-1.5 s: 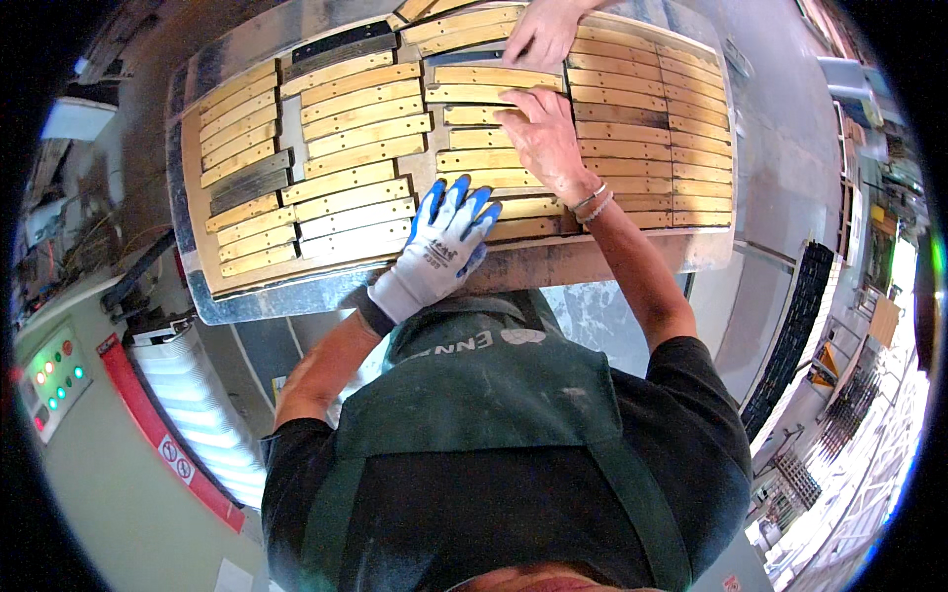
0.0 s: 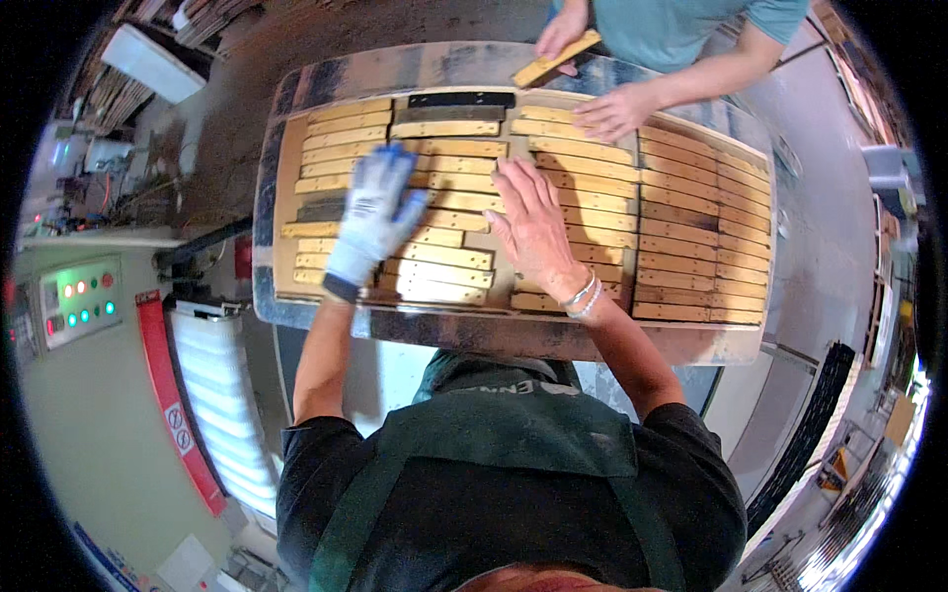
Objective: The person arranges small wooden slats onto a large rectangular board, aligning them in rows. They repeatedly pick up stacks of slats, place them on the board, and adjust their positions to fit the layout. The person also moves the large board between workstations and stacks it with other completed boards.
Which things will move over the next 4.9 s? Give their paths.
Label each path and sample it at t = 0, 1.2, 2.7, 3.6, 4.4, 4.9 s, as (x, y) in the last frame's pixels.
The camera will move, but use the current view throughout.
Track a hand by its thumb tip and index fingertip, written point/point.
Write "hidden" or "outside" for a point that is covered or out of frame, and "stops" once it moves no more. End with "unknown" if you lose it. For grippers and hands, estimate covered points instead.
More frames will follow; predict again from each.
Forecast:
row of yellow wooden slats with a dark end: (447, 200) (455, 200) (474, 211) (465, 208) (465, 208) hidden
row of yellow and grey wooden slats: (335, 192) (351, 190) (373, 198) (367, 200) (375, 194) hidden
left hand: (417, 198)/(406, 156) (334, 239)/(321, 199) (358, 154)/(347, 120) (368, 233)/(356, 192) (401, 123)/(389, 92) (456, 199)/(462, 157)
right hand: (480, 226)/(488, 185) (355, 293)/(347, 248) (429, 139)/(453, 99) (452, 280)/(470, 237) (474, 306)/(492, 276) (542, 416)/(561, 405)

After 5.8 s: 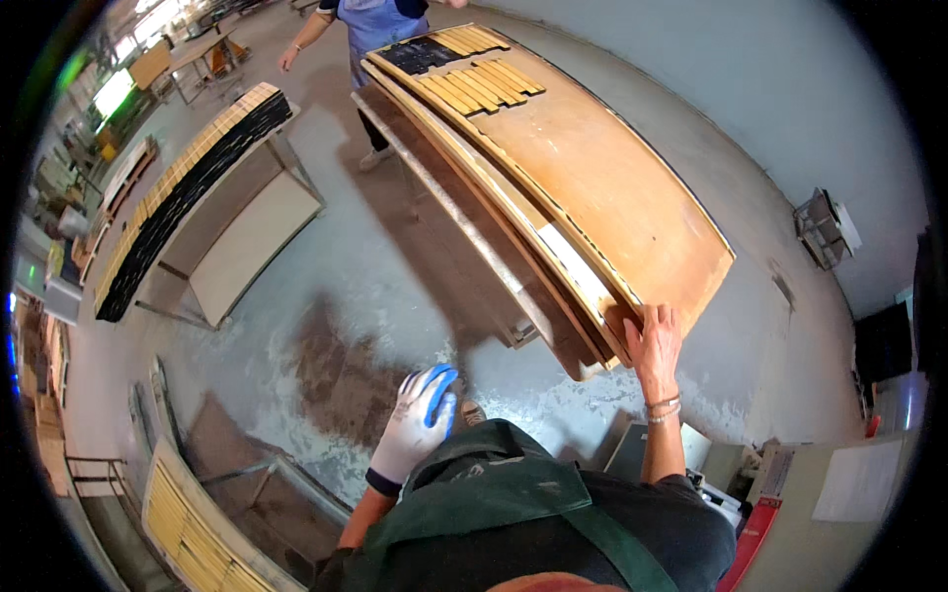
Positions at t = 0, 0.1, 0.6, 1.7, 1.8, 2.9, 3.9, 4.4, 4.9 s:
large wooden tray board with a dark stripe: (530, 225) (530, 225) (530, 225) (530, 225) (530, 225) (530, 225) (530, 225) (509, 212) (493, 189)
large wooden tray board with a few yellow and black slats: (585, 178) (582, 172) (563, 137) (585, 165) (586, 166) (610, 184) (632, 172) (577, 171) (563, 168)
left hand: (448, 400)/(450, 376) (456, 392)/(460, 368) (412, 360)/(414, 338) (415, 351)/(426, 343) (426, 350)/(439, 343) (634, 305)/(644, 322) (587, 258)/(587, 248) (482, 264)/(483, 254) (420, 261)/(418, 258)
right hand: (630, 323)/(645, 309) (632, 326)/(645, 315) (649, 312)/(664, 299) (698, 324)/(701, 333) (699, 324)/(697, 333) (711, 282)/(705, 290) (646, 389)/(633, 389) (687, 201)/(699, 213) (685, 199)/(693, 216)

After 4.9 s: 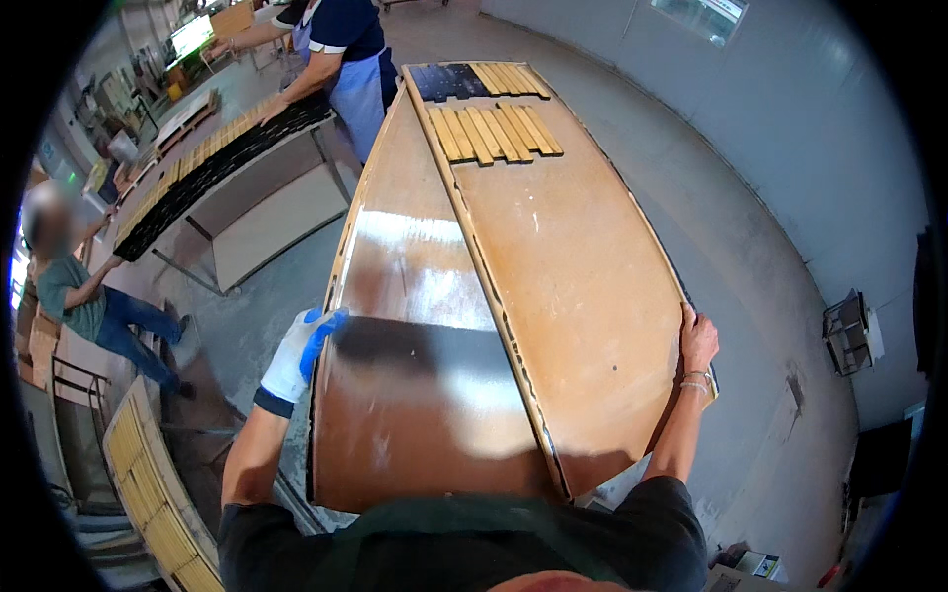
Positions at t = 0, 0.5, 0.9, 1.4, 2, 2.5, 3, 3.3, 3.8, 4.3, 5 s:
large wooden tray board with a dark stripe: (415, 274) (385, 286) (344, 294) (320, 258) (306, 249) (309, 237) (303, 232) (299, 230) (270, 237) (291, 290) (220, 472)
large wooden tray board with a few yellow and black slats: (551, 244) (560, 251) (570, 264) (580, 250) (453, 147) stops
left hand: (338, 327)/(344, 320) (282, 365)/(292, 342) (232, 320)/(239, 331) (216, 251)/(209, 263) (202, 266)/(192, 278) (188, 271)/(173, 280) (175, 257)/(157, 263) (167, 277)/(151, 274) (165, 327)/(151, 303) (231, 391)/(204, 393) (204, 529)/(205, 540)
right hand: (687, 305)/(693, 325) (680, 303)/(688, 322) (686, 319)/(697, 329) (687, 319)/(695, 331) (419, 217)/(410, 231) (403, 202)/(399, 204) (417, 174)/(401, 177) (403, 158)/(388, 161) (373, 168)/(362, 174) (355, 170)/(346, 177) (254, 391)/(255, 389)

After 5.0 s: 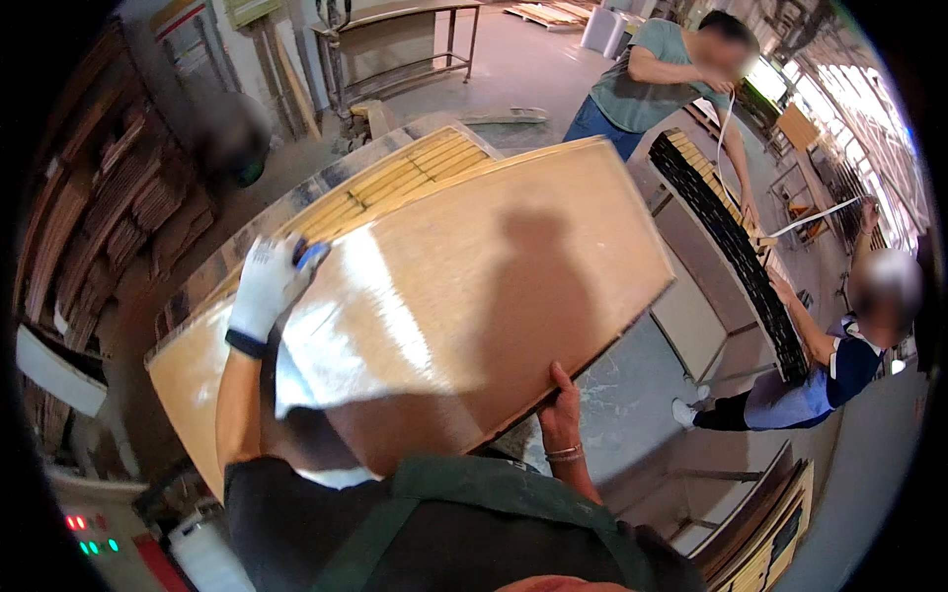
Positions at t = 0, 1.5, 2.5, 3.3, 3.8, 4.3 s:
large wooden tray board with a dark stripe: (437, 311) (478, 246) (400, 257) (628, 206) stops
left hand: (322, 252)/(301, 245) (307, 246)/(302, 223) (305, 240)/(291, 234) (315, 209)/(309, 195) (606, 246)/(602, 231) (677, 295)/(678, 285)
right hand: (555, 363)/(550, 353) (497, 347)/(482, 355) (461, 311)/(448, 338) (540, 280)/(521, 276) unknown

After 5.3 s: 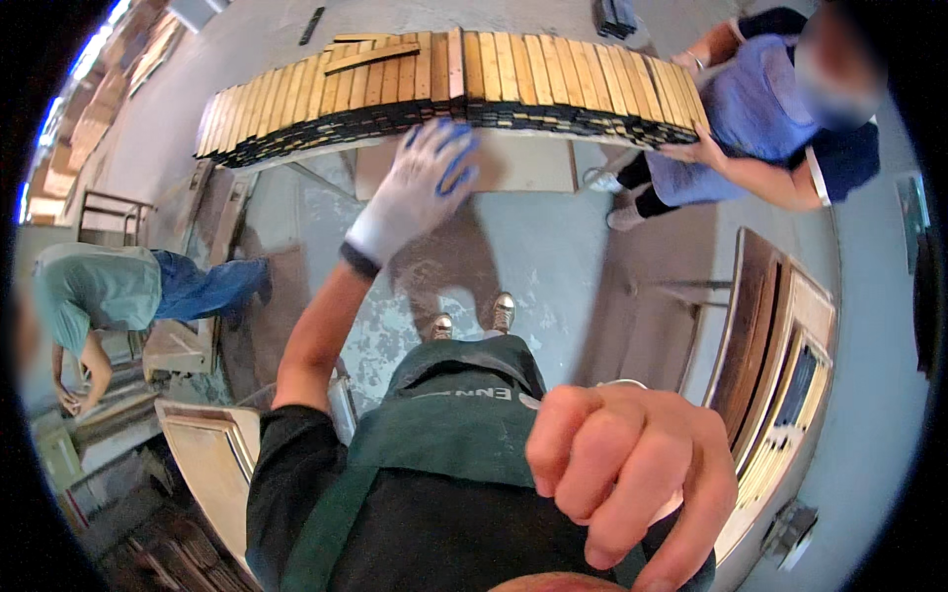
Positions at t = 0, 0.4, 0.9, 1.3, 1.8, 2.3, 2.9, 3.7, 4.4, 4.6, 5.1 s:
stack of yellow slats with black edges: hidden hidden hidden (648, 91) (648, 91) (648, 91) (648, 91) (643, 91) (663, 85) stops
left hand: (467, 177)/(465, 139) (481, 88)/(455, 53) (480, 93)/(458, 55) (383, 73)/(372, 43) (371, 77)/(365, 51) (373, 59)/(377, 30) (631, 173)/(620, 153) (625, 167)/(620, 156) (641, 148)/(637, 115) (648, 126)/(631, 99) (645, 103)/(632, 113)
right hand: (655, 576)/(641, 581) (663, 276)/(654, 242) (542, 138)/(533, 129) (450, 46)/(466, 40) (452, 55)/(454, 45) (613, 70)/(615, 66) (673, 124)/(647, 133) (654, 121)/(638, 124) (679, 93)/(645, 105) (673, 86)/(643, 97) (664, 93)/(645, 96)

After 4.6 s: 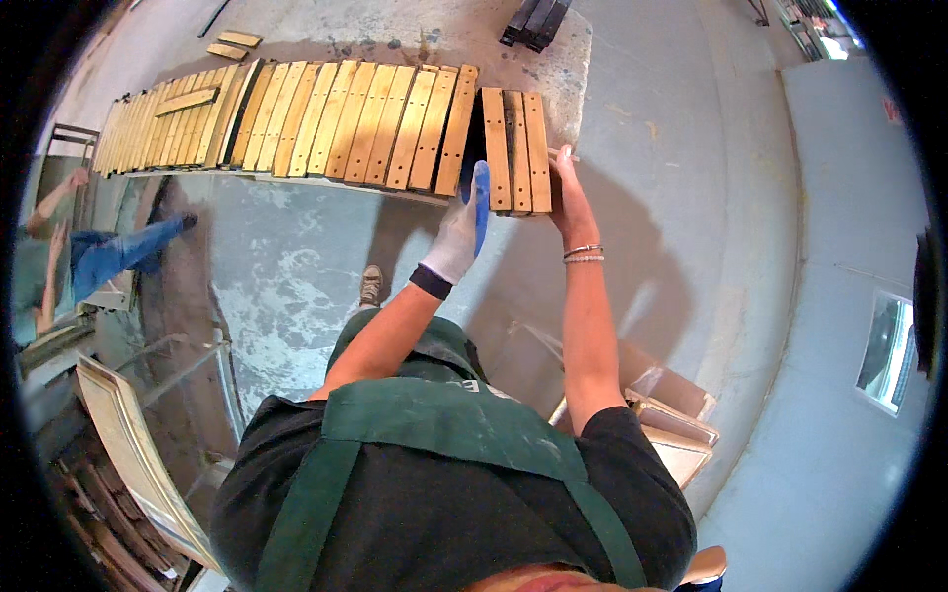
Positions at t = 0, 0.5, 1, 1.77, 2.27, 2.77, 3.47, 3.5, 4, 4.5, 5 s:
stack of yellow slats with black edges: (514, 151) (520, 158) (567, 208) (122, 447) (147, 539) (172, 560) (163, 551) stops
left hand: (491, 199)/(478, 158) (492, 168)/(497, 168) (548, 243)/(538, 188) (161, 426)/(140, 403) (164, 516)/(156, 524) (180, 552)/(176, 542) (165, 528)/(165, 540) (164, 527)/(164, 539) (164, 531)/(165, 534) (182, 550)/(180, 547) (184, 556)/(182, 553)
right hand: (565, 145)/(527, 148) (548, 152)/(528, 148) (627, 234)/(602, 217) (125, 419)/(126, 392) (136, 516)/(145, 516) (165, 548)/(174, 546) (154, 537)/(157, 530) (153, 536)/(156, 530) (152, 538)/(152, 527) (162, 535)/(152, 541) (161, 535)/(153, 542)

